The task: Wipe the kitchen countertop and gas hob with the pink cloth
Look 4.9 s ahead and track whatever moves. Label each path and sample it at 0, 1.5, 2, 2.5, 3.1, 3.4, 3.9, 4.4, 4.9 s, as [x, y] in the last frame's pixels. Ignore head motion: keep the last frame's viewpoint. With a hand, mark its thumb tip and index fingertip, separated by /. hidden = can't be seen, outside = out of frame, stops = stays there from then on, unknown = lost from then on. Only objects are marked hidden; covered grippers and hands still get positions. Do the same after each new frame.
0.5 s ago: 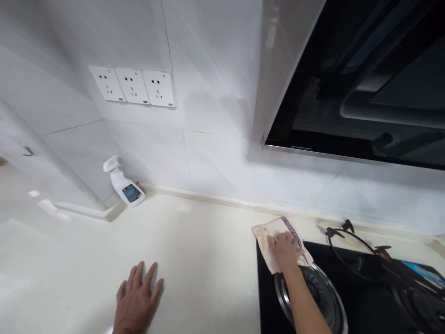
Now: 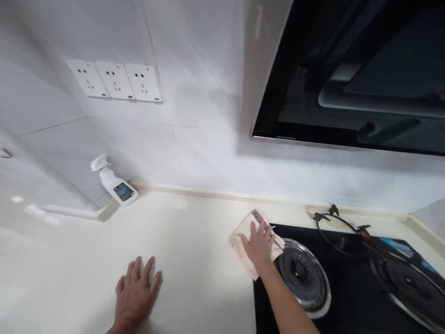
pink cloth with purple stripe: [255, 242] hidden [302, 237] [254, 237] [242, 302] [226, 303] [295, 232] [259, 230] [241, 256]

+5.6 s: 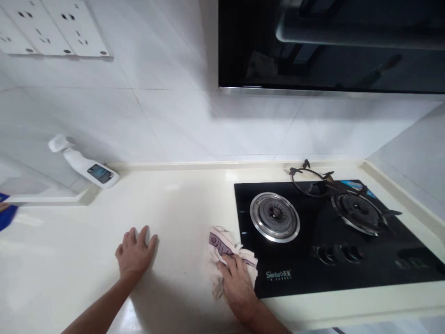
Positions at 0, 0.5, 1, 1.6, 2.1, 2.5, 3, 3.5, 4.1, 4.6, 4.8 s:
pink cloth with purple stripe: [232, 262] [289, 264] [275, 263] [220, 229] [233, 293] [246, 304] [142, 317] [186, 286] [207, 280] [202, 286] [168, 293]
left hand: [153, 236]/[146, 228] [152, 233]/[146, 227] [154, 235]/[147, 228] [153, 236]/[146, 229] [155, 236]/[149, 227] [147, 248]/[147, 233] [139, 252]/[144, 238] [138, 253]/[143, 241] [152, 251]/[155, 236] [217, 313]/[218, 274] [182, 304]/[179, 270]
right hand: [223, 279]/[216, 264] [289, 261]/[283, 247] [262, 266]/[265, 252] [204, 237]/[208, 220] [224, 308]/[220, 287] [229, 319]/[232, 297] outside [187, 292]/[190, 273] [234, 262]/[239, 246] stops

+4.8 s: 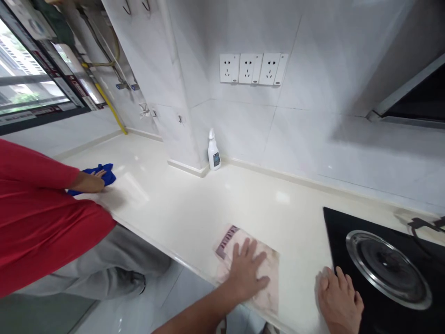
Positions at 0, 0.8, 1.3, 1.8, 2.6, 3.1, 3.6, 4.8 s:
pink cloth with purple stripe: [248, 267] [207, 256] [264, 283] [184, 251] [245, 262] [208, 250] [218, 219] [255, 226]
left hand: [269, 282]/[266, 253] [223, 260]/[217, 239] [280, 332]/[287, 296] [190, 275]/[190, 241] [264, 274]/[263, 244] [220, 247]/[217, 230] [232, 213]/[224, 202] [270, 225]/[265, 210]

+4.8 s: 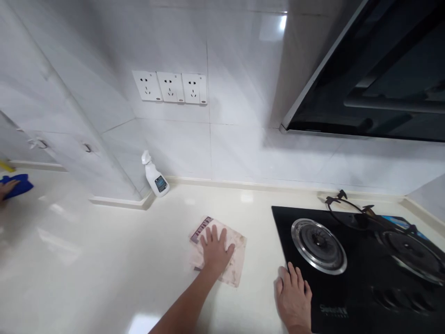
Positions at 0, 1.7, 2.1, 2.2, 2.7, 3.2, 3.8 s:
pink cloth with purple stripe: [218, 250] [234, 254] [204, 248] [192, 250] [201, 281] [244, 212] [214, 274]
left hand: [231, 245]/[224, 230] [169, 258]/[174, 246] [168, 259]/[172, 245] [168, 260]/[170, 243] [168, 260]/[171, 246] [171, 258]/[172, 246] [173, 257]/[172, 245]
right hand: [281, 281]/[282, 269] [233, 266]/[236, 249] [198, 252]/[195, 239] [187, 256]/[183, 244] [203, 313]/[197, 295] [230, 228]/[233, 219] [214, 301]/[211, 275]

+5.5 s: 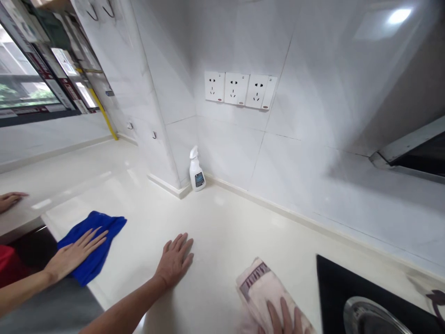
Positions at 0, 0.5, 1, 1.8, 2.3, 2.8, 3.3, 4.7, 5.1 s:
pink cloth with purple stripe: hidden [215, 295] [274, 270] [221, 233] [250, 282] [285, 264] [244, 284] hidden hidden

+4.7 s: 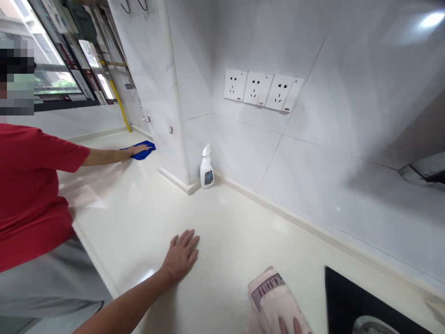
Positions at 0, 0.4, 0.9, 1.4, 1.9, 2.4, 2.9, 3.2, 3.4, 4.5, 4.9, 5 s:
pink cloth with purple stripe: hidden hidden [227, 279] [227, 279] [227, 279] [227, 279] [228, 263] [221, 223] [214, 212] [196, 210] [187, 226] [176, 240]
left hand: [195, 250]/[199, 238] [195, 250]/[199, 238] [195, 251]/[199, 238] [195, 249]/[199, 238] [195, 250]/[199, 238] [197, 251]/[202, 239] [235, 283]/[243, 262] [233, 228]/[230, 211] [223, 215]/[221, 202] [200, 220]/[199, 211] [193, 230]/[192, 220] [184, 242]/[185, 229]

